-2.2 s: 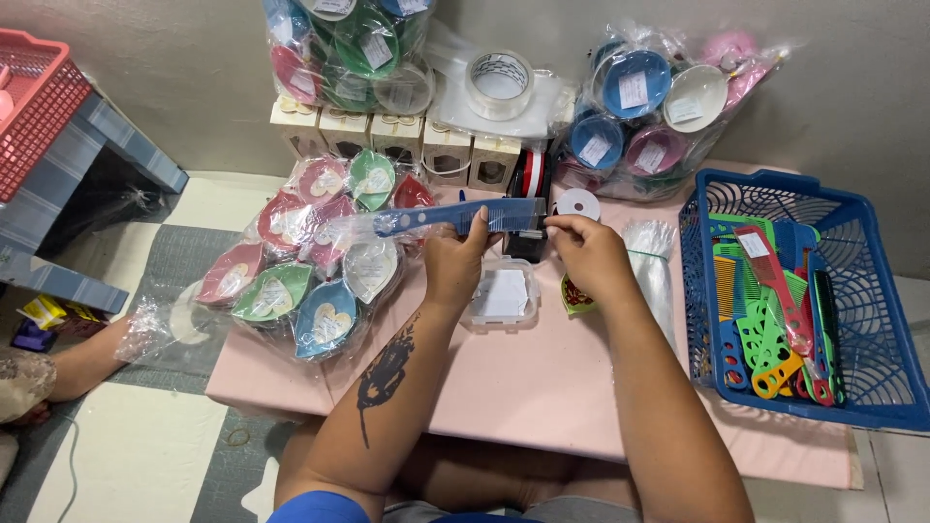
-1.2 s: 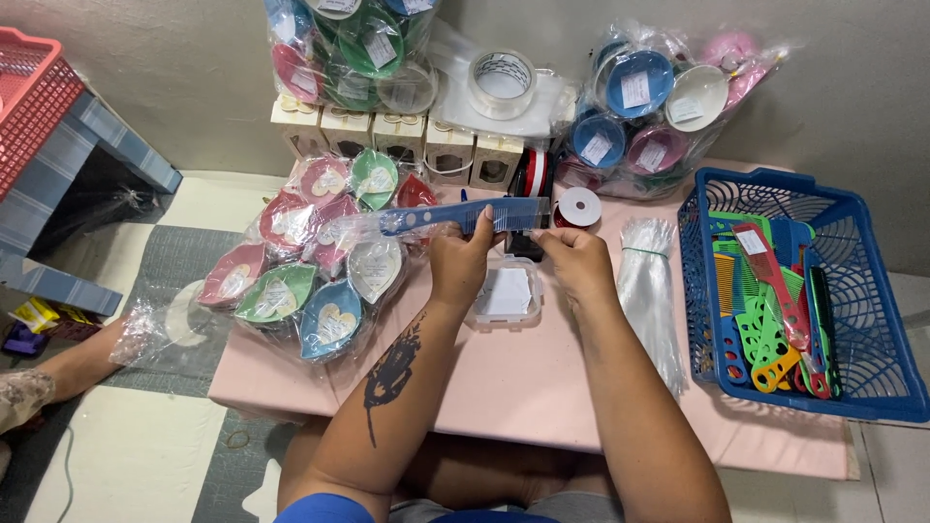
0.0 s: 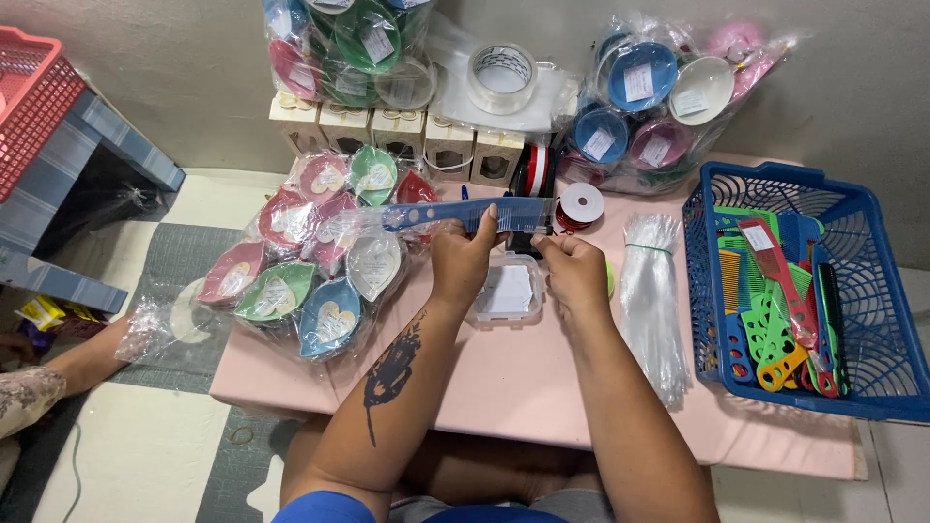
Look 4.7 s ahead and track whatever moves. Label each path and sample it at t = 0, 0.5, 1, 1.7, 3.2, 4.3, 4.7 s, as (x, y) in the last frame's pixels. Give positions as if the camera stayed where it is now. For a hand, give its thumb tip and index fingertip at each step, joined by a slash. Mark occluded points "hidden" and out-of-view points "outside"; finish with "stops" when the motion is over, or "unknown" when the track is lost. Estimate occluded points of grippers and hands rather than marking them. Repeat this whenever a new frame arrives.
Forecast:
blue comb in clear plastic sleeve: (465, 216) (465, 215) (464, 216) (475, 229) (470, 219) (497, 202) (478, 206)
left hand: (497, 208)/(495, 215) (497, 208)/(495, 217) (497, 208)/(495, 217) (521, 216)/(516, 231) (499, 213)/(495, 243) (513, 214)/(511, 214) (533, 229)/(526, 232)
right hand: (536, 237)/(533, 245) (533, 244)/(535, 244) (538, 246)/(539, 248) (537, 242)/(546, 220) (518, 256)/(512, 236) (525, 268)/(541, 227) (544, 254)/(549, 225)

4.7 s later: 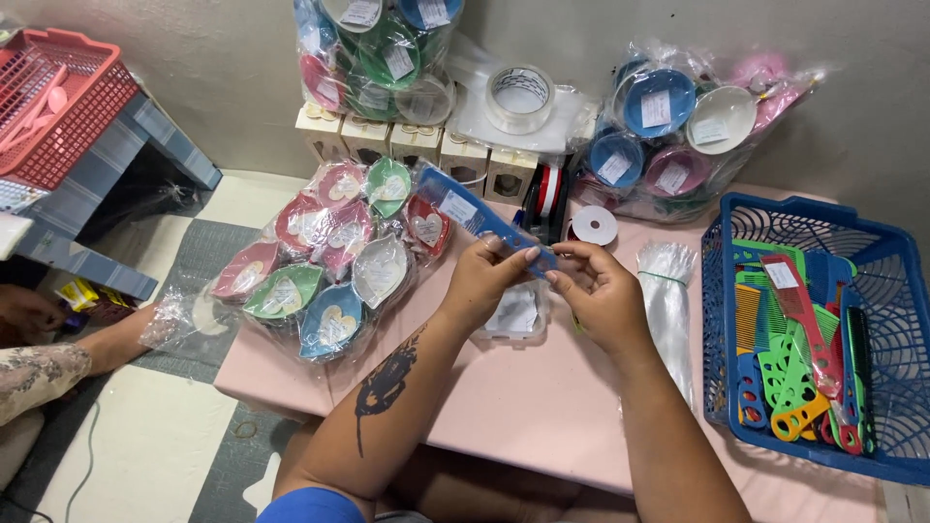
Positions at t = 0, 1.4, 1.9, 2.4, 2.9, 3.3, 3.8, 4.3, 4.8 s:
left hand: (538, 249)/(532, 251) (541, 253)/(537, 258) (540, 256)/(536, 255) (543, 261)/(540, 257) (537, 256)/(537, 261) (538, 257)/(536, 266) (538, 256)/(538, 261) (537, 253)/(537, 258) (549, 269)/(544, 261)
right hand: (548, 274)/(556, 246) (558, 267)/(561, 250) (564, 265)/(565, 249) (566, 265)/(564, 258) (563, 273)/(555, 269) (558, 273)/(553, 274) (563, 267)/(562, 265) stops

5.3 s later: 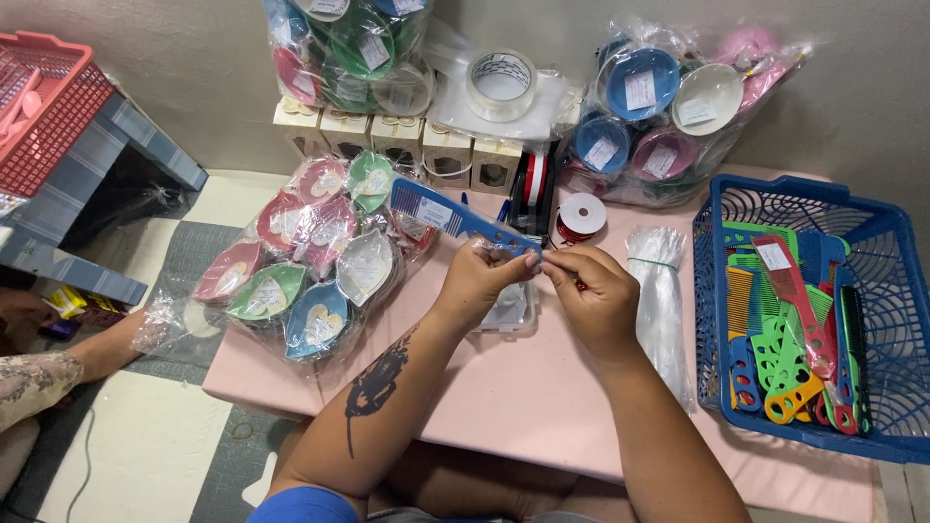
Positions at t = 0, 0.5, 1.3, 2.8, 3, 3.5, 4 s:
blue comb in clear plastic sleeve: (466, 221) (467, 222) (473, 222) (465, 233) (462, 236) (459, 239) (482, 227)

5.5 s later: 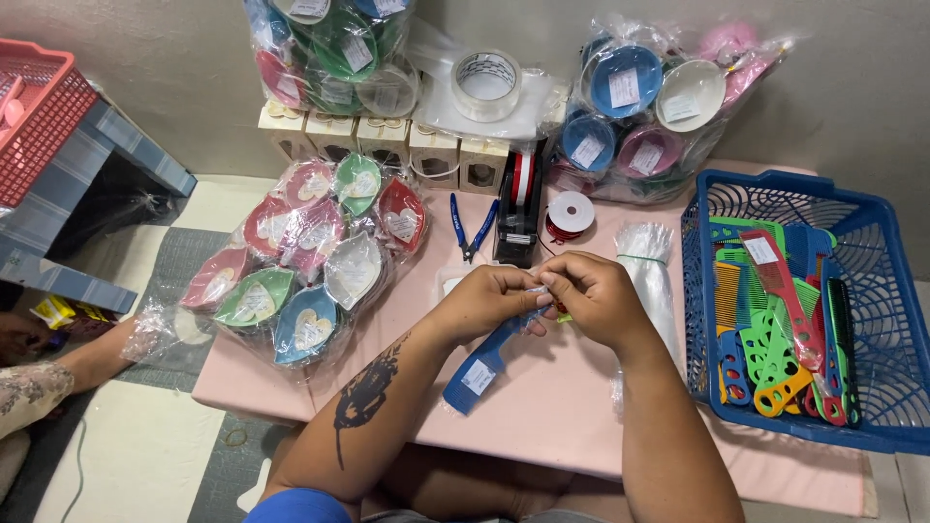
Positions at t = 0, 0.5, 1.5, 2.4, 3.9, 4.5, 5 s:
left hand: (551, 298)/(554, 297) (553, 296)/(560, 297) (538, 279)/(548, 285) (541, 279)/(551, 285) (540, 276)/(550, 282) stops
right hand: (546, 274)/(537, 285) (549, 274)/(532, 269) (590, 283)/(590, 278) (584, 282)/(582, 278) (574, 273)/(562, 263) (555, 263)/(561, 256) (551, 262)/(552, 250)

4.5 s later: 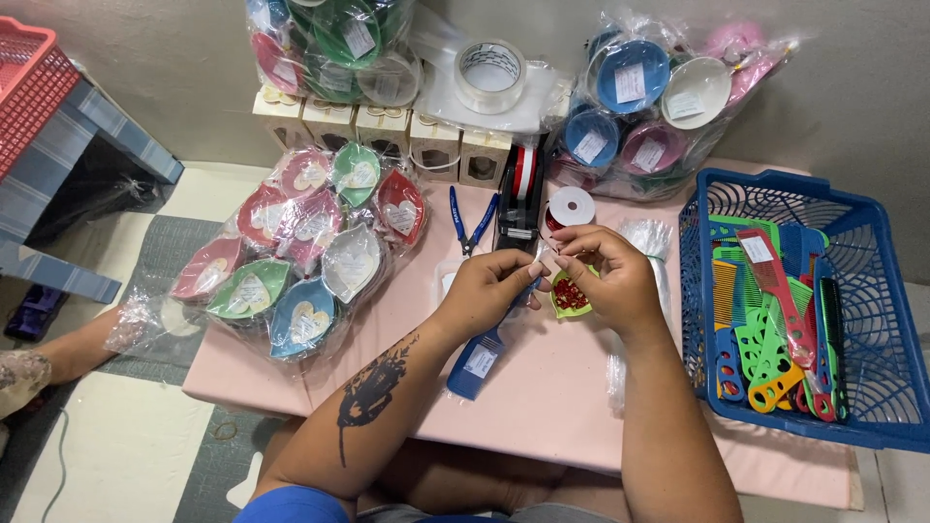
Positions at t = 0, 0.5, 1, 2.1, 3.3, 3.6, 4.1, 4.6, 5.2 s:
red twist tie: (551, 250) (546, 254) (537, 269) (537, 274) (539, 276) (540, 268) stops
left hand: (537, 267)/(547, 272) (538, 268)/(548, 272) (531, 270)/(541, 266) (542, 286)/(544, 262) (539, 288)/(544, 278) (537, 282)/(538, 266) (535, 265)/(536, 258) stops
right hand: (557, 259)/(563, 252) (553, 258)/(554, 246) (545, 271)/(537, 264) (549, 278)/(554, 242) (548, 283)/(548, 266) (548, 273)/(549, 259) (546, 265)/(549, 251) (547, 269)/(547, 259) (542, 265)/(544, 262)

